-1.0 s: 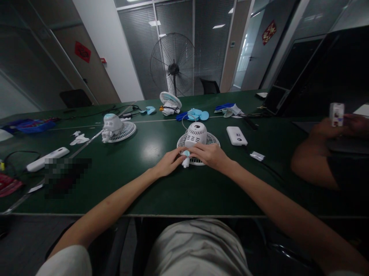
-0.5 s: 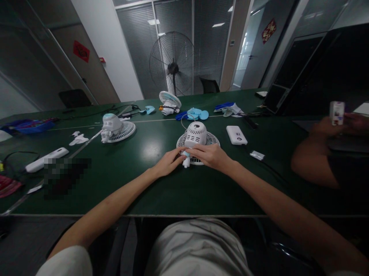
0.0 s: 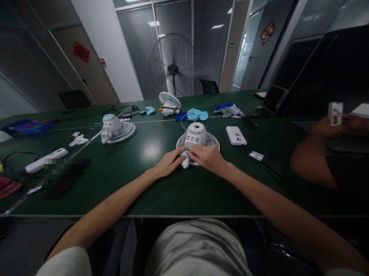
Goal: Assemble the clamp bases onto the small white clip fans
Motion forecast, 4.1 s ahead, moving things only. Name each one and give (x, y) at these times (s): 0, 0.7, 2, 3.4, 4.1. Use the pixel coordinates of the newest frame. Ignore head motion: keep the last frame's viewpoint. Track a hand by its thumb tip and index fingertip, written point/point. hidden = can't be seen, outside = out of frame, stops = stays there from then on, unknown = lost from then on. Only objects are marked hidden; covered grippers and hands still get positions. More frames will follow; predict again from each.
white fan head with open motor back: (197, 140) (197, 139) (155, 120) stops
white fan head with blue motor cap: (115, 130) (115, 130) (115, 130) (117, 128) (159, 146)
white plastic clamp bracket: (186, 163) (186, 162) (155, 125) (158, 127) (158, 127)
light blue knob screw: (186, 153) (186, 154) hidden (156, 123) (156, 123)
left hand: (186, 157)/(189, 150) (185, 157)/(188, 150) (149, 127)/(148, 123) (118, 136)/(117, 135) (161, 161)/(161, 159)
right hand: (190, 155)/(191, 152) (191, 156)/(188, 151) (195, 153)/(196, 155) (194, 155)/(194, 158) (190, 162)/(187, 160)

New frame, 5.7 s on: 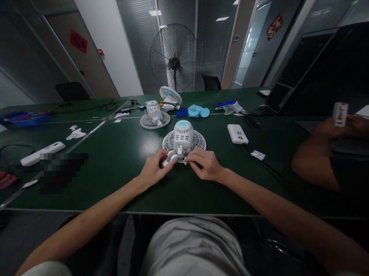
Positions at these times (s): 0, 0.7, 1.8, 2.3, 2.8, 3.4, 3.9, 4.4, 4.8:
white plastic clamp bracket: (170, 158) (173, 159) (179, 158) stops
small white knob screw: (185, 162) (190, 153) (187, 154) (186, 154) stops
left hand: (174, 163)/(171, 158) (178, 163)/(173, 157) (181, 167)/(177, 155) (181, 167)/(178, 155) (176, 157)/(176, 152) (184, 161)/(186, 152) stops
right hand: (192, 163)/(186, 162) (194, 154)/(192, 155) (193, 157)/(189, 156) (191, 155)/(187, 153) (189, 160)/(186, 154) (189, 161)/(187, 155) (189, 160)/(187, 156) (187, 158)/(186, 157) (187, 162)/(185, 154)

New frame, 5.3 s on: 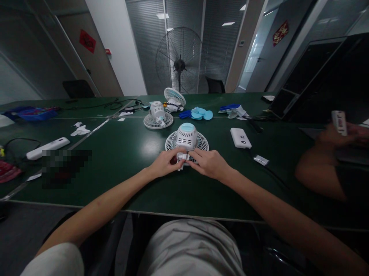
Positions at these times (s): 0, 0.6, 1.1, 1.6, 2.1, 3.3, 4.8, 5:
right hand: (188, 162)/(188, 157) (187, 157)/(187, 163) (188, 155)/(187, 164) (188, 154)/(187, 165) (188, 154)/(187, 164) (186, 156)/(186, 164) (187, 156)/(186, 166) (186, 162)/(187, 161)

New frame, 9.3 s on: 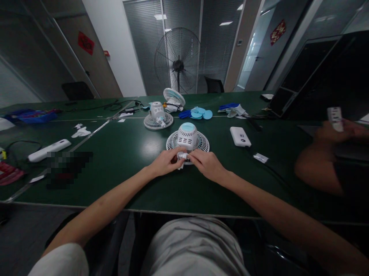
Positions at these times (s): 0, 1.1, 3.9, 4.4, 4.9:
white fan head with open motor back: (157, 117) (157, 117) (157, 117) (158, 116) (183, 126)
white fan head with blue motor cap: (187, 139) (188, 140) (120, 122) stops
white plastic clamp bracket: (162, 124) (162, 124) hidden (164, 131) (177, 143)
white plastic clamp bracket: (182, 159) (181, 159) (120, 130) stops
left hand: (184, 161)/(186, 152) (183, 160)/(186, 152) (161, 120)/(158, 116) (161, 124)/(161, 121) (178, 140)/(178, 137)

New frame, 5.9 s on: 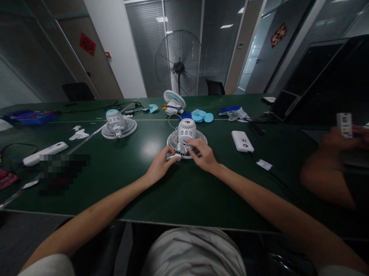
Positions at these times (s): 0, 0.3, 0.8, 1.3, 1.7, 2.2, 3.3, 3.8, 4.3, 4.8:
white plastic clamp bracket: (174, 157) (168, 151) (176, 164) (182, 168) (170, 153) (174, 149) (180, 154) (181, 159) stops
light blue knob screw: (205, 144) (199, 146) (188, 149) (188, 150) (188, 150) (188, 150) (184, 146) (181, 149) stops
left hand: (179, 158)/(175, 156) (177, 154)/(173, 145) (170, 149)/(171, 145) (182, 173)/(184, 166) (174, 153)/(172, 149) (171, 151)/(172, 146) (184, 160)/(180, 144) (182, 155)/(180, 144) (182, 154)/(184, 148) (181, 154)/(184, 147)
right hand: (191, 150)/(186, 145) (194, 150)/(189, 144) (190, 155)/(184, 145) (190, 155)/(184, 146) (189, 154)/(184, 146) (189, 154)/(183, 146) (188, 151)/(183, 145) (186, 152)/(182, 147) (186, 153)/(183, 149) (183, 155)/(183, 148)

